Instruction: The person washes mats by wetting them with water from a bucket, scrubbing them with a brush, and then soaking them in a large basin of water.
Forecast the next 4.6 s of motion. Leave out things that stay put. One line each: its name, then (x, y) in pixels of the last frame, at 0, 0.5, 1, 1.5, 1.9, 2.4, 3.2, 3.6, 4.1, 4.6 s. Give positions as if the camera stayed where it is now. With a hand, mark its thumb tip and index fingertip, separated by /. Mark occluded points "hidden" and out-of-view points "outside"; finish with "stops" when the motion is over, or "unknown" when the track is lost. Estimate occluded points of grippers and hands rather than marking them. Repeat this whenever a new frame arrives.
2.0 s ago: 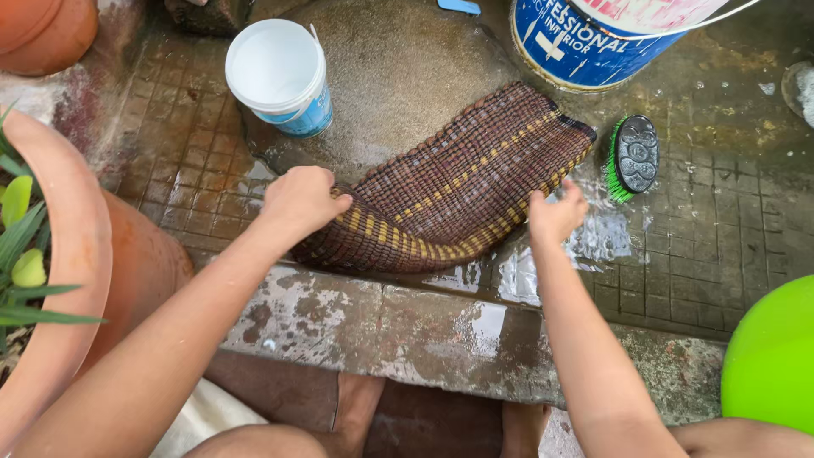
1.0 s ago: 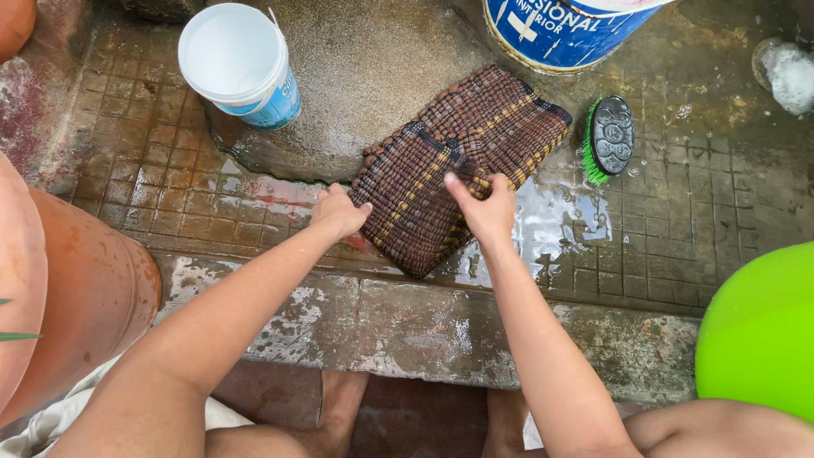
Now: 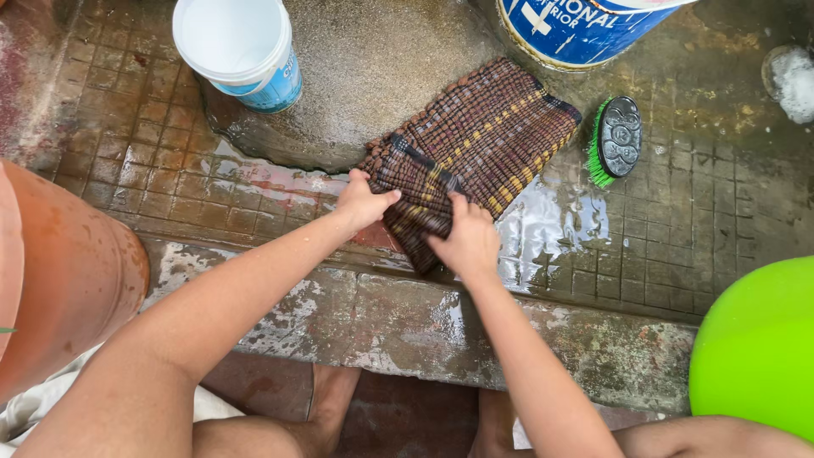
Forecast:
brown woven mat with yellow stripes: (464, 159) (490, 160) (476, 150) (499, 135) (461, 148) (482, 191) (483, 183) (488, 183) (446, 198) (457, 198)
left hand: (400, 189)/(368, 170) (419, 236)/(463, 175) (448, 238)/(429, 212) (468, 200)/(490, 145) (428, 211)/(414, 186) (477, 203)/(479, 151) (524, 157)/(499, 149) (528, 153)/(498, 156) (456, 197)/(432, 188) (458, 210)/(442, 191)
right hand: (427, 240)/(455, 195) (480, 189)/(490, 206) (463, 245)/(477, 191) (483, 213)/(519, 151) (452, 222)/(460, 168) (477, 214)/(493, 193) (525, 169)/(533, 166) (533, 165)/(536, 175) (463, 192)/(478, 169) (467, 208)/(480, 188)

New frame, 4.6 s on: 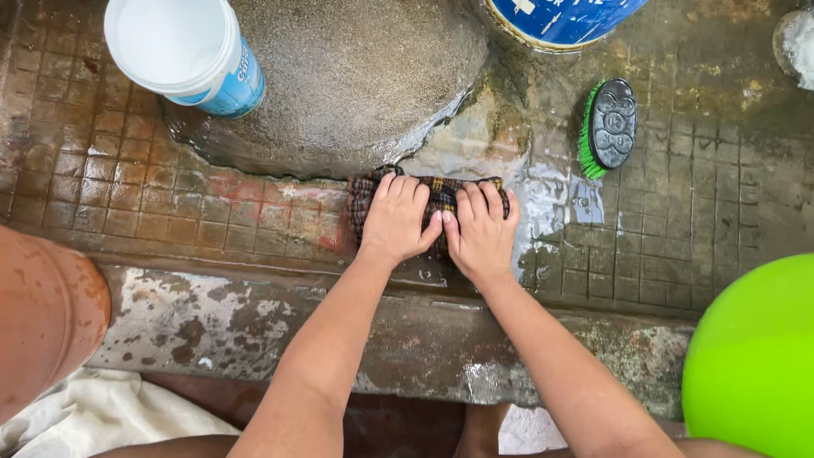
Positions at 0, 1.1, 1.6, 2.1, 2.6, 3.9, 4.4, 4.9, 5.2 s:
brown woven mat with yellow stripes: (436, 204) (430, 188) (438, 183) (438, 183) (440, 183) (438, 208) (436, 191) (440, 199) (427, 206)
left hand: (438, 217)/(421, 196) (440, 152)/(424, 155) (439, 145)/(421, 153) (440, 145)/(420, 153) (439, 146)/(421, 147) (462, 242)/(439, 186) (458, 180)/(432, 116) (434, 158)/(398, 119) (404, 209)/(354, 233)
right hand: (447, 214)/(461, 192) (449, 143)/(460, 151) (443, 132)/(450, 139) (446, 133)/(450, 139) (455, 131)/(468, 117) (448, 226)/(481, 177) (452, 160)/(472, 124) (442, 188)/(465, 136) (454, 267)/(471, 187)

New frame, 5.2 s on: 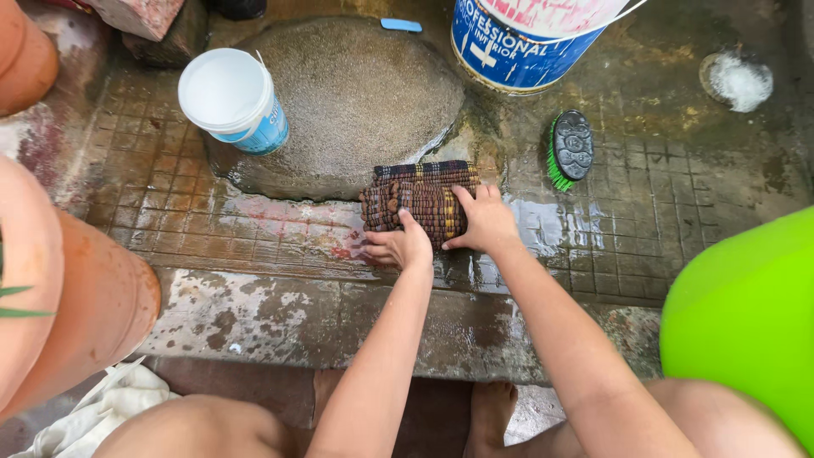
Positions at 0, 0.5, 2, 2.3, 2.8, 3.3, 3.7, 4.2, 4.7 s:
brown woven mat with yellow stripes: (422, 204) (396, 140) (397, 181) (396, 176) (414, 139) (518, 101) outside (439, 159) (439, 159)
large green plastic basin: (745, 318) (745, 318) (745, 318) (745, 318) (745, 318) (745, 318) (745, 318) outside outside
left hand: (403, 209)/(361, 233) (397, 140)/(437, 144) (394, 281)/(398, 228) (391, 271)/(395, 226) (407, 181)/(393, 133) (441, 50)/(419, 57) outside/(726, 160) (801, 272)/(763, 249) (641, 218)/(618, 202)
right hand: (447, 253)/(457, 185) (449, 189)/(440, 159) (442, 208)/(467, 201) (424, 203)/(437, 209) (421, 196)/(453, 136) (623, 173)/(711, 120) unknown

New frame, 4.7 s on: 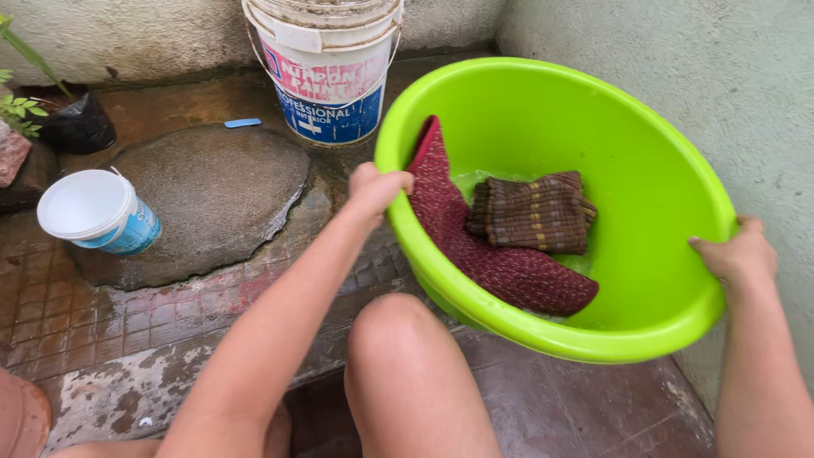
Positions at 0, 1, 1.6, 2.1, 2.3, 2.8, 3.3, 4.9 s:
brown woven mat with yellow stripes: (532, 212) (532, 212) (532, 212) (532, 212) (532, 212) (532, 212) (532, 212) (294, 196)
large green plastic basin: (557, 210) (324, 204) (343, 224) (307, 207) stops
small white and blue bucket: (99, 212) (99, 212) (94, 203) (9, 42) outside (278, 153) (287, 106) hidden
left hand: (406, 187)/(398, 184) (48, 228)/(47, 265) (100, 230)/(74, 244) outside (111, 16)/(98, 5) (247, 122)/(245, 115) (232, 79)/(245, 103) (307, 200)/(297, 173)
right hand: (694, 243)/(746, 222) (417, 143)/(437, 114) (418, 142)/(444, 112) (317, 169)/(313, 150) (262, 167)/(261, 165) (288, 157)/(284, 102) (298, 122)/(316, 91) unknown

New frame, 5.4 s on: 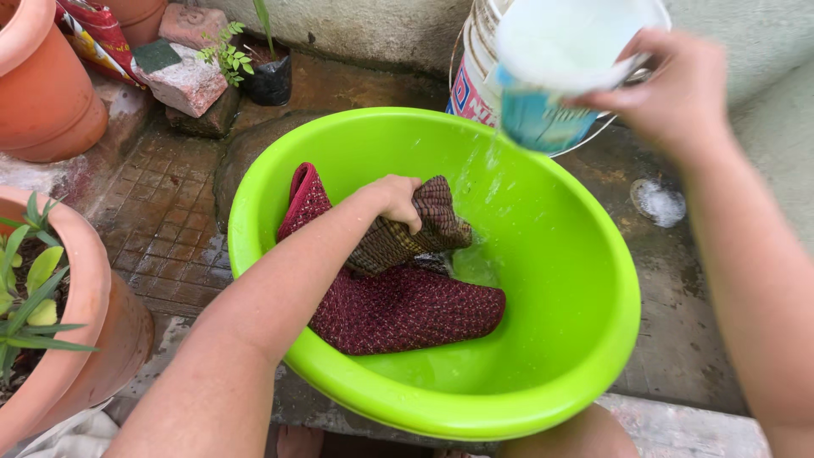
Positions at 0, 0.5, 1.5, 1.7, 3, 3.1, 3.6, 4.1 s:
brown woven mat with yellow stripes: (413, 229) (430, 269) (415, 324) (414, 311) (426, 258) (426, 258) (402, 261) (381, 253)
large green plastic basin: (435, 274) (435, 274) (435, 274) (435, 274) (435, 274) (435, 274) (435, 274) (448, 261)
small white and blue bucket: (572, 70) (488, 155) (514, 134) (564, 113) hidden hidden (568, 41) (568, 41)
left hand: (414, 232)/(417, 191) (425, 261)/(418, 233) (450, 274)/(436, 235) (442, 254)/(425, 229) (426, 254)/(410, 222) (425, 253)/(409, 222) (417, 237)/(404, 211) (314, 154)/(290, 138)
right hand: (576, 99)/(616, 72) (501, 214)/(527, 190) (525, 192)/(548, 188) (573, 167)/(583, 183) (603, 41)/(656, 18) (605, 43)/(654, 23) (442, 263)/(431, 205) (592, 239)/(618, 235)

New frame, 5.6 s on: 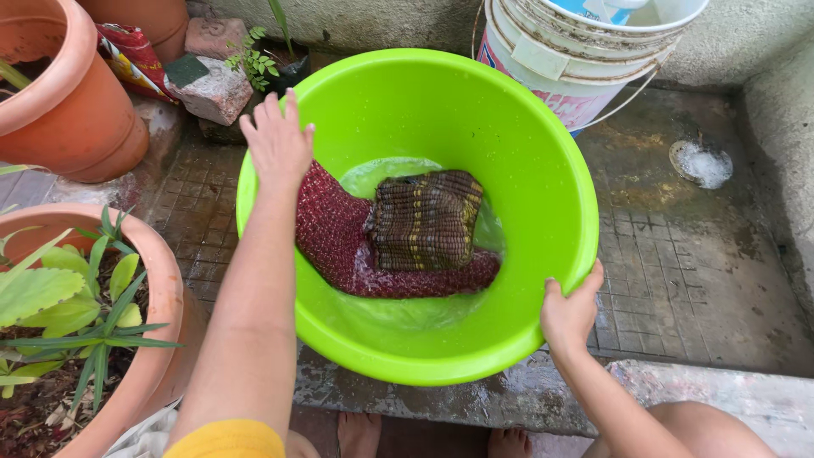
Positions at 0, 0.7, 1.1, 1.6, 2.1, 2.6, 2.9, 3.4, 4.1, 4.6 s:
brown woven mat with yellow stripes: (425, 220) (436, 214) (425, 233) (408, 263) (394, 213) (393, 200) (395, 200) (403, 229) (393, 213) (393, 214)
large green plastic basin: (417, 216) (396, 208) stops
maroon speckled mat: (350, 248) (350, 248) (350, 248) (350, 248) (350, 248) (290, 170) (278, 166) (274, 173) (277, 166) (276, 162)
left hand: (309, 127)/(283, 93) (423, 231)/(379, 200) (387, 241)/(377, 234) (388, 248)/(378, 233) (411, 229)/(404, 214) (323, 176)/(305, 146) (339, 175)/(329, 145) (343, 178)/(331, 154) (357, 185)/(346, 157) (356, 186)/(345, 155)
right hand: (553, 279)/(602, 257) (472, 300)/(481, 284) (436, 310)/(443, 316) (415, 318)/(438, 257) (401, 243)/(411, 204) (392, 231)/(400, 183) (392, 234)/(400, 184) (391, 320)/(373, 288) (370, 251)/(375, 224) (374, 266)/(372, 224)

